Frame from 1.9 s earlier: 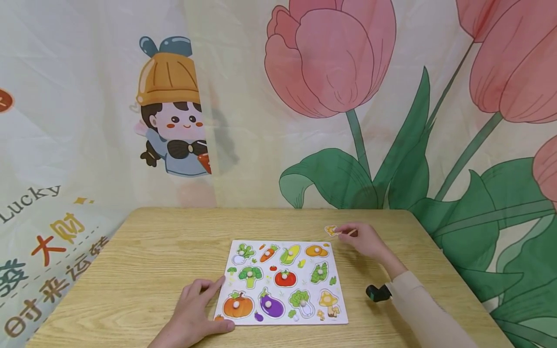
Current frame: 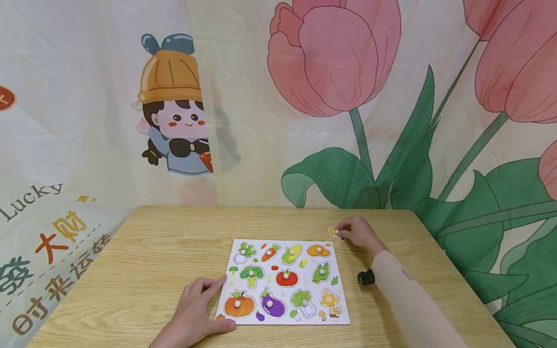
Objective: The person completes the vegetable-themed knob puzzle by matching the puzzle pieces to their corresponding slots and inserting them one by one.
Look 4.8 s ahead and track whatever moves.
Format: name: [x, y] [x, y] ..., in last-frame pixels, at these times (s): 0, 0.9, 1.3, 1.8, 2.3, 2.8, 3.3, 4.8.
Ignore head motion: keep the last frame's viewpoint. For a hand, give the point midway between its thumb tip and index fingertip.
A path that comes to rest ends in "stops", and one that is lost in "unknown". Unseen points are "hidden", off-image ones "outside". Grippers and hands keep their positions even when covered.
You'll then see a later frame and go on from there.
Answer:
yellow mushroom puzzle piece: [334, 232] [332, 244] [333, 261] [334, 279] [332, 293] [332, 300] stops
right hand: [322, 230] [318, 243] [318, 260] [319, 276] [318, 290] [315, 296] stops

